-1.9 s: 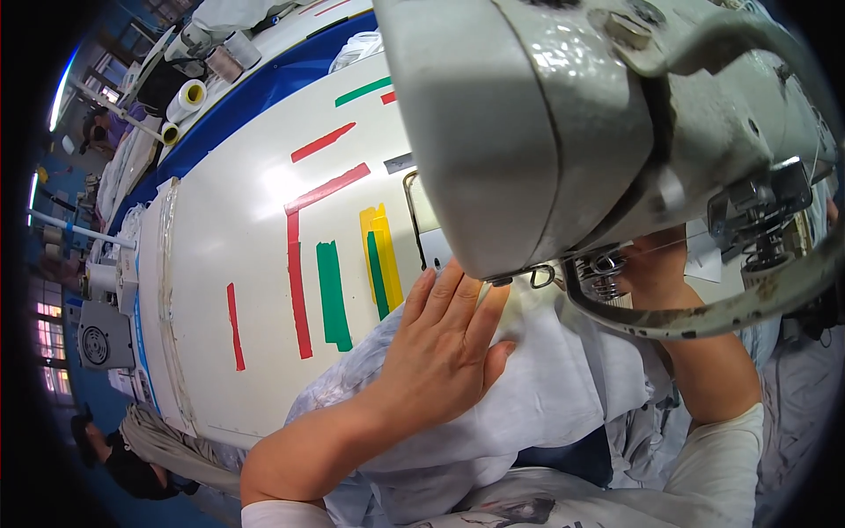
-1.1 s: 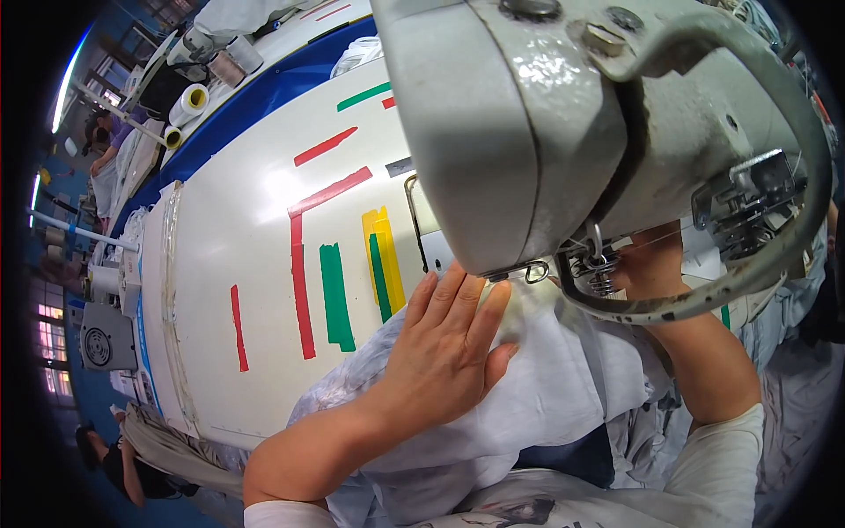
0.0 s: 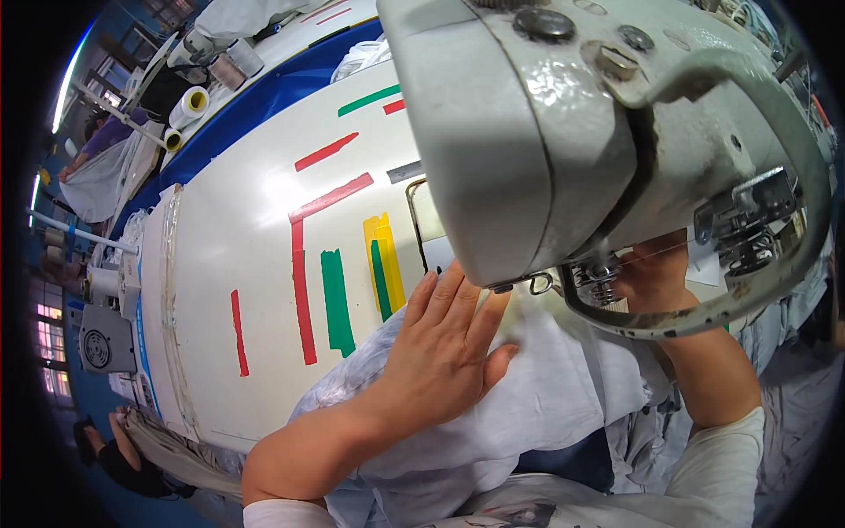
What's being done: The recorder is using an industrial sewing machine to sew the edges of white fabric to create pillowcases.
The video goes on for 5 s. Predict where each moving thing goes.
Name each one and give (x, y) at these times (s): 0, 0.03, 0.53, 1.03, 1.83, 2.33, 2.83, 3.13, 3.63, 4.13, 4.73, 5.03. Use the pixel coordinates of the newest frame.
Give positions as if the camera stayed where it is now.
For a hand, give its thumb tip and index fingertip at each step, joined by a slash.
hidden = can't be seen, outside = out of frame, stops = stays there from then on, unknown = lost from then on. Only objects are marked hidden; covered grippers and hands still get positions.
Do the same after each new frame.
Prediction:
large white fabric piece: (515, 396) (515, 396) (516, 399) (515, 399) (500, 399) (464, 383) (454, 383) (416, 413) (308, 272) (355, 278) (361, 311) (357, 301)
left hand: (508, 348)/(500, 288) (507, 349)/(499, 288) (510, 356)/(501, 301) (507, 356)/(504, 300) (491, 343)/(481, 312) (374, 498)/(345, 480) (353, 459)/(335, 443) (170, 464)/(154, 444) (134, 26)/(115, 54) (286, 324)/(278, 299) (302, 340)/(303, 321) (384, 408)/(391, 382)
right hand: (587, 245)/(586, 207) (587, 246)/(586, 207) (589, 253)/(586, 220) (569, 282)/(575, 268) (574, 253)/(569, 236) (630, 383)/(629, 355) (651, 411)/(644, 398) (650, 418)/(641, 406) (558, 486)/(545, 481) (526, 514)/(516, 510) (533, 509)/(521, 507) (529, 497)/(519, 497)

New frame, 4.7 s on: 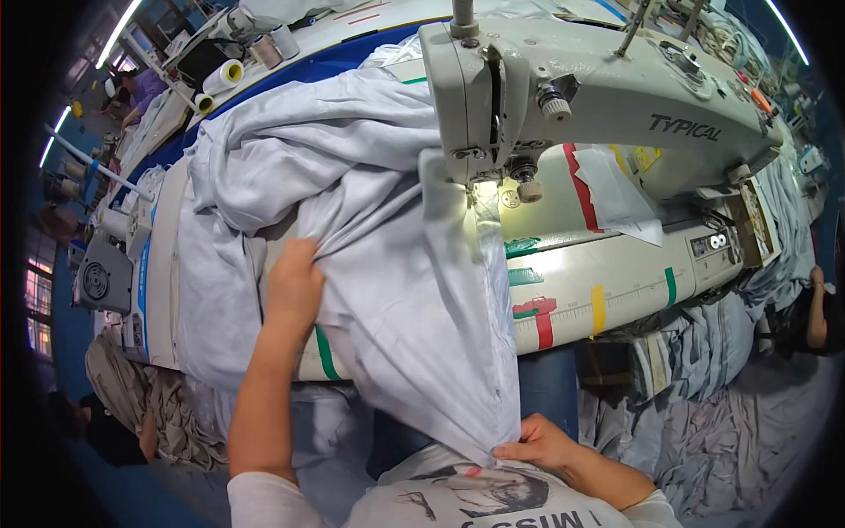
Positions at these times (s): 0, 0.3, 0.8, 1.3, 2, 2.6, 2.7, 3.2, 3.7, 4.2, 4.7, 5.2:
large white fabric piece: (363, 238) (357, 243) (352, 239) (355, 267) (352, 288) (348, 285) (347, 286) (347, 276) (339, 239) (339, 203) (323, 158) (333, 168)
left hand: (307, 266)/(311, 248) (370, 312)/(379, 286) (463, 292)/(474, 243) (397, 224)/(402, 180) (472, 417)/(481, 401) (451, 409)/(457, 406) (455, 411)/(460, 407) (487, 416)/(491, 414) (447, 167)/(449, 153) (454, 145)/(463, 135) (455, 91)/(459, 81) (443, 176)/(448, 160)
right hand: (495, 451)/(484, 450) (492, 443)/(483, 444) (516, 447)/(507, 442) (506, 420)/(499, 415) (505, 421)/(499, 412) (524, 422)/(527, 411) (522, 422)/(527, 409) (510, 399)/(502, 389) (517, 405)/(505, 393) (517, 375)/(508, 369) (504, 307)/(488, 293) (509, 287)/(495, 268)

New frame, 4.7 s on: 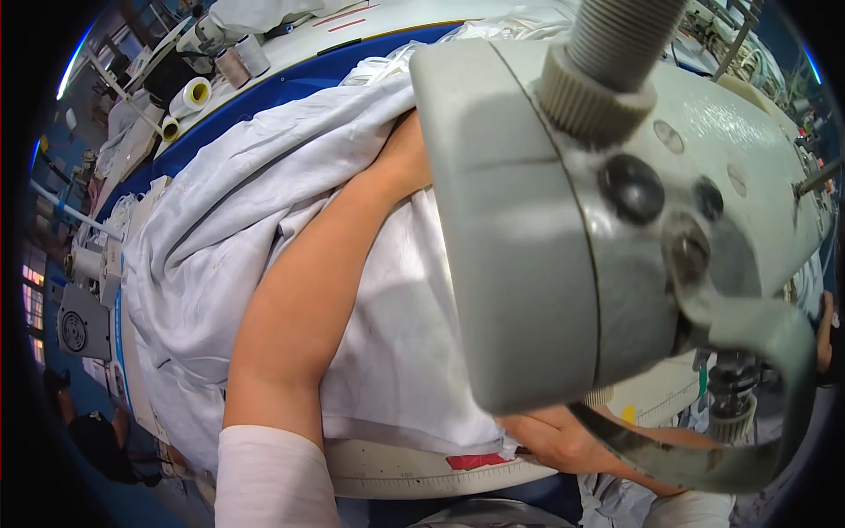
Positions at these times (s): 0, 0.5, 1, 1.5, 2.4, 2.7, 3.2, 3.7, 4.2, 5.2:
large white fabric piece: (284, 238) (302, 244) (311, 254) (314, 246) (310, 252) (306, 253) (271, 295) (177, 370) (309, 396) (355, 385)
left hand: (463, 127)/(467, 112) (448, 261)/(455, 235) (463, 402)/(481, 348) (459, 381)/(467, 327) (456, 381)/(475, 326) (456, 379)/(476, 320) (262, 402)/(248, 362) (240, 435)/(228, 415) (305, 323)/(308, 277) (258, 373)/(235, 309)
right hand: (521, 423)/(504, 414) (527, 395)/(512, 376) (522, 371)/(506, 350) (520, 357)/(514, 331) (588, 309)/(591, 290) (575, 326)/(588, 276) (551, 444)/(556, 425) (440, 505)/(417, 519) outside/(485, 527) (476, 508)/(485, 479)

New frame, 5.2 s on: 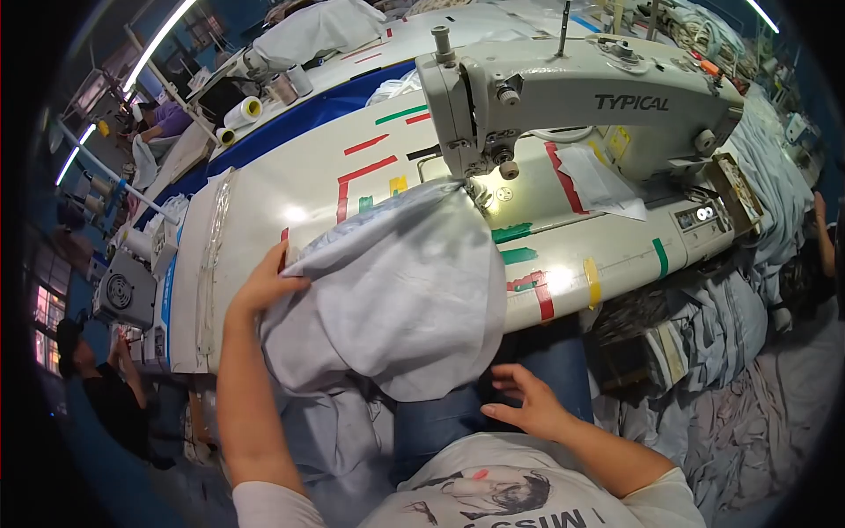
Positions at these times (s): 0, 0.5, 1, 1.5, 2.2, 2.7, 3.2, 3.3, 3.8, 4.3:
large white fabric piece: (383, 304) (384, 308) (379, 324) (391, 319) (384, 308) (404, 319) (400, 306) (404, 320) (399, 282) (396, 291)
left hand: (307, 286)/(293, 245) (266, 254)/(270, 242) (281, 256)/(276, 254) (267, 280)/(259, 275) (247, 165)/(241, 169) (273, 219)/(269, 224) (285, 194)/(280, 194) (326, 190)/(323, 173) (461, 250)/(464, 214) (464, 268)/(478, 223)
right hand: (485, 403)/(493, 376) (471, 418)/(459, 397) (523, 400)/(533, 382) (489, 364)/(504, 343) (520, 443)/(506, 439) (519, 443)/(505, 444) (517, 445)/(506, 446) (514, 444)/(504, 446) (544, 249)/(548, 207) (527, 182)/(524, 171)

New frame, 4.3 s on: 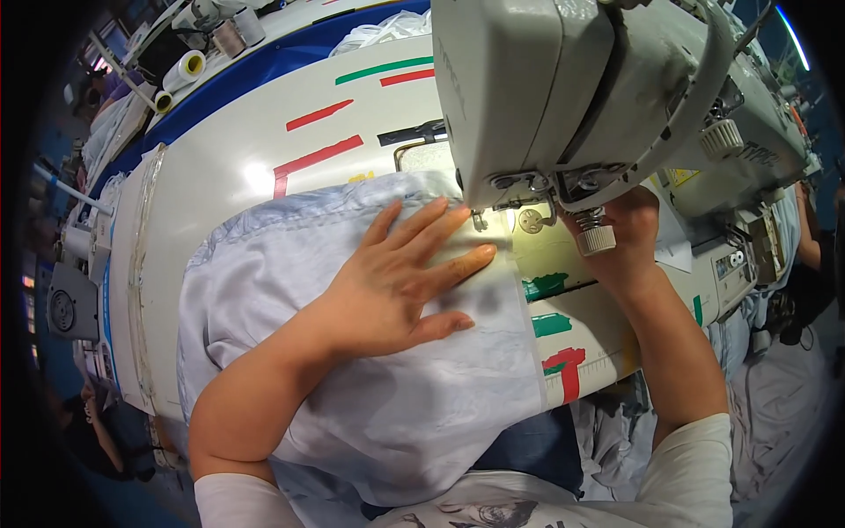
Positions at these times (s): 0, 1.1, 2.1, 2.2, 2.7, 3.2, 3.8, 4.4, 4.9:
large white fabric piece: (363, 363) (359, 372) (372, 344) (376, 344) (393, 350) (374, 341) (371, 338) (371, 336) (370, 325)
thin white fabric tie strip: hidden hidden (450, 226) (450, 227) (450, 226) (449, 224) (440, 209) (418, 219) (399, 228)
left hand: (461, 322)/(484, 255) (459, 352)/(504, 286) (439, 269)/(456, 249) (435, 272)/(451, 255) (422, 269)/(440, 261) (436, 266)/(460, 243) (441, 239)/(451, 228) (436, 253)/(460, 238) (431, 244)/(447, 229)
right hand: (565, 205)/(569, 193) (633, 250)/(630, 240) (587, 249)/(577, 221) (571, 271)/(559, 255) (555, 280)/(568, 241) (567, 272)/(565, 243) (577, 273)/(571, 259) (577, 239)/(571, 221) (570, 271)/(572, 246)

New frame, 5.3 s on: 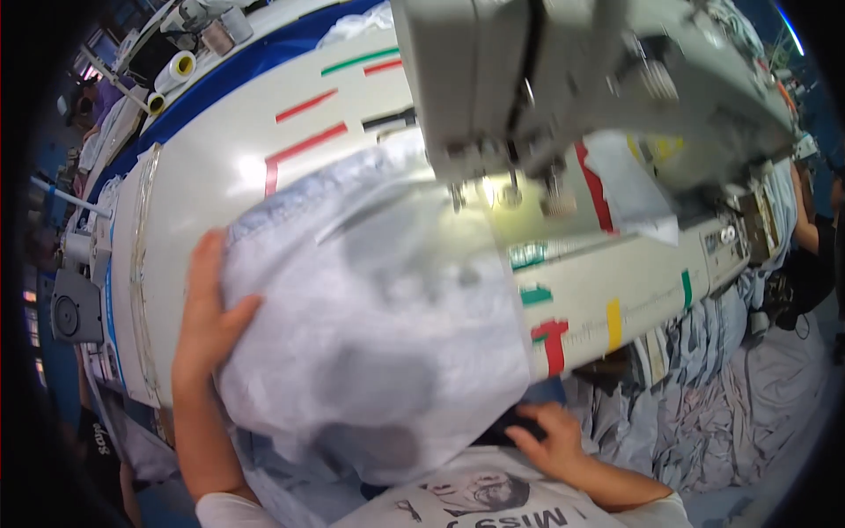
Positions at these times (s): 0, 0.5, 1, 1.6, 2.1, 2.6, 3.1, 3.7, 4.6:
large white fabric piece: (370, 323) (342, 348) (338, 360) (360, 292) (336, 275) (308, 420) (307, 412) (352, 355) (331, 284)
left hand: (241, 300)/(220, 233) (157, 311)/(159, 295) (134, 207)/(130, 197) (199, 199)/(190, 195) (210, 173)/(194, 157) (77, 294)/(75, 280) unknown
right hand: (507, 433)/(521, 412) (466, 416)/(468, 399) (509, 500)/(495, 494) (505, 447)/(486, 450) (473, 452)/(459, 432) (611, 483)/(584, 462) outside (510, 498)/(498, 499) (486, 438)/(472, 440)

